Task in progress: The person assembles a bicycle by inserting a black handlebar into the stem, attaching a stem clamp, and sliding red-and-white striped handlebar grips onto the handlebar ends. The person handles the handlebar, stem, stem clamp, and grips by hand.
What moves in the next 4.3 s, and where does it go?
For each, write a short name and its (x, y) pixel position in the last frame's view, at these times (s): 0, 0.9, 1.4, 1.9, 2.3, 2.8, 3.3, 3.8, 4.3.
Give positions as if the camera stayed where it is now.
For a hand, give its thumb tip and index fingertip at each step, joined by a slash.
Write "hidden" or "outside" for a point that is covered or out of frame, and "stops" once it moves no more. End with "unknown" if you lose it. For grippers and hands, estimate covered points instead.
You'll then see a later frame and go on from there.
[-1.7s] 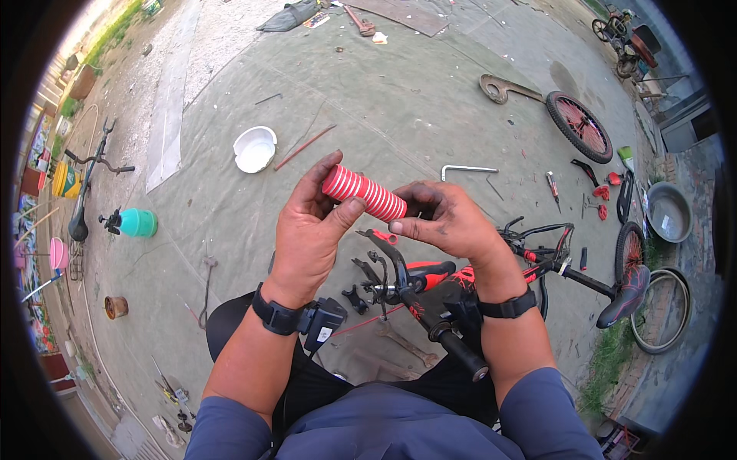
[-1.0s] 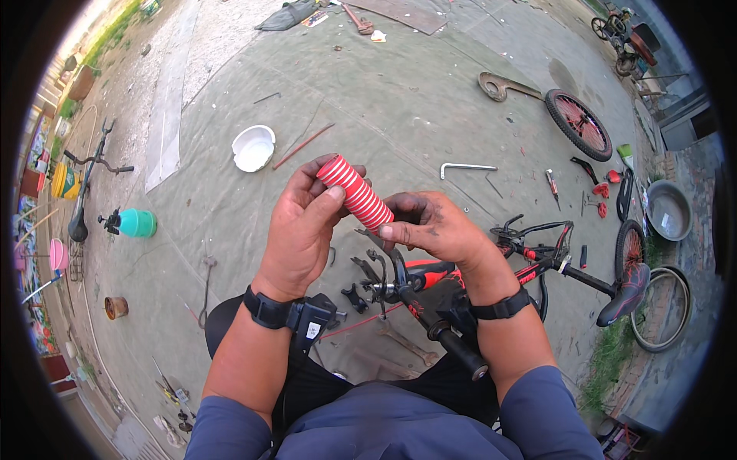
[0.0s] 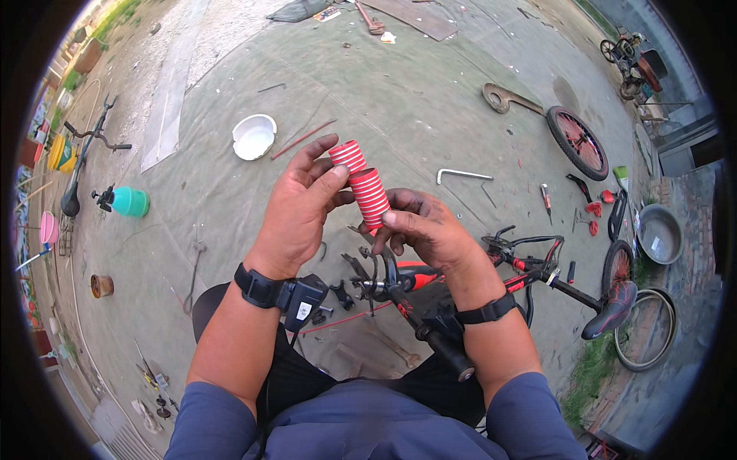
long red-and-white striped grip piece: (371, 199) (427, 173) (425, 171) (423, 168) (422, 170) (413, 178) (411, 177) (412, 182) (419, 189)
short red-and-white striped grip piece: (348, 158) (387, 192) (386, 188) (388, 185) (392, 186) (386, 198) (384, 197) (382, 196) (389, 202)
left hand: (340, 166)/(342, 141) (384, 208)/(376, 181) (380, 200)/(373, 177) (388, 202)/(376, 175) (395, 208)/(381, 171) (394, 209)/(390, 174) (394, 208)/(390, 174) (396, 210)/(388, 175) (397, 214)/(395, 179)
right hand: (389, 212)/(369, 205) (409, 195)/(408, 163) (407, 193)/(410, 163) (411, 182)/(413, 159) (418, 176)/(407, 166) (414, 187)/(399, 179) (416, 185)/(398, 181) (420, 183)/(392, 175) (419, 192)/(396, 167)

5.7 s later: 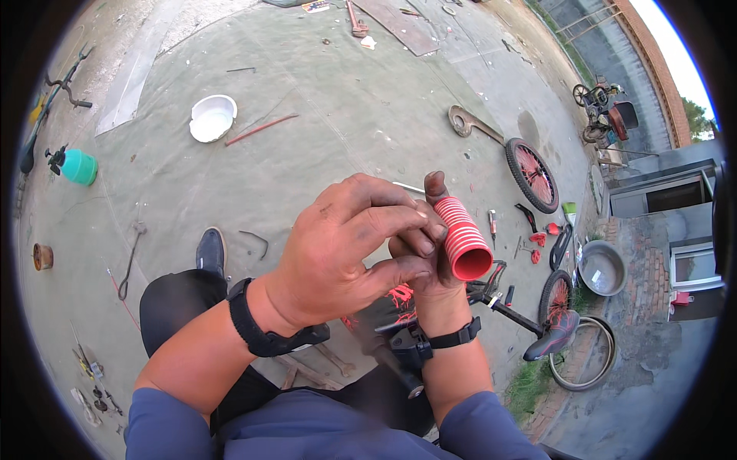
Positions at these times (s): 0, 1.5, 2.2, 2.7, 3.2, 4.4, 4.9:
long red-and-white striped grip piece: (456, 221) (456, 213) (505, 287) (442, 396) (453, 393) (478, 393) (477, 394)
short red-and-white striped grip piece: (469, 254) (410, 230) (358, 219) (357, 222) (385, 312) (421, 392) (420, 365)
left hand: (416, 262)/(425, 220) (397, 256)/(395, 212) (371, 240)/(362, 200) (366, 247)/(356, 201) (382, 337)/(398, 296) (406, 400)/(433, 387) (410, 385)/(429, 353)
right hand: (479, 239)/(427, 169) (424, 241)/(443, 168) (470, 310)/(509, 244) (419, 397)/(464, 372) (428, 396)/(462, 375) (448, 395)/(488, 372) (445, 397)/(485, 373)

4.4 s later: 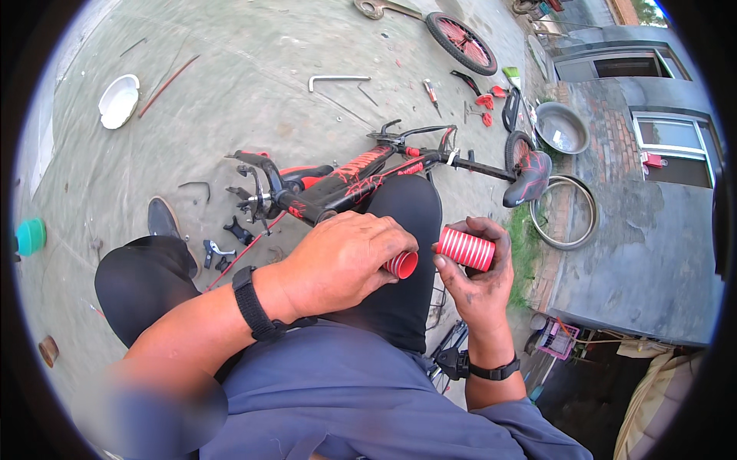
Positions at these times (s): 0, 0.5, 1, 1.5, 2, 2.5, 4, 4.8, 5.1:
long red-and-white striped grip piece: (466, 248) (466, 250) (411, 263) (389, 256) (383, 251) (348, 232) stops
short red-and-white striped grip piece: (400, 262) (383, 227) (344, 172) (341, 164) (332, 152) (329, 149) (397, 258) (377, 248) (377, 248)
left hand: (387, 278)/(409, 251) (382, 255)/(387, 209) (356, 199)/(342, 151) (354, 187)/(338, 143) (347, 176)/(329, 129) (345, 173)/(325, 126) (315, 237)/(329, 205) (293, 224)/(300, 205) (295, 231)/(304, 206)
right hand: (433, 260)/(468, 220) (430, 263)/(465, 223) (388, 273)/(415, 232) (373, 275)/(393, 225) (382, 272)/(399, 235) (373, 271)/(389, 228) (393, 277)/(407, 244) (376, 265)/(386, 231) (373, 266)/(384, 233)

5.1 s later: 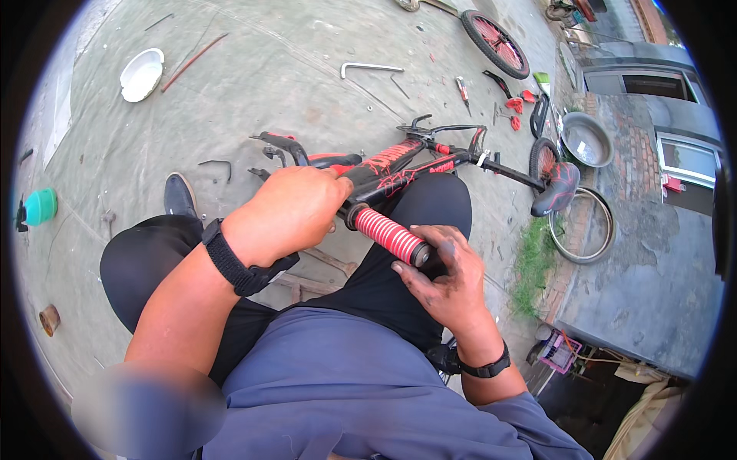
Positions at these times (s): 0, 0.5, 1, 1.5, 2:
long red-and-white striped grip piece: (378, 227) (378, 227) (378, 227) (376, 209) (364, 148)
short red-and-white striped grip piece: (407, 246) (408, 245) (408, 244) (408, 225) (398, 149)
black and red bicycle frame with handlebar: (375, 171) (376, 172) (377, 173) (371, 168) (322, 148)
left hand: (321, 221)/(333, 196) (321, 221)/(332, 196) (319, 219)/(331, 191) (307, 211)/(319, 183) (313, 174)/(315, 132)
right hand: (400, 264)/(415, 231) (389, 259)/(404, 223) (389, 254)/(401, 223) (388, 236)/(403, 204) (375, 169)/(388, 132)

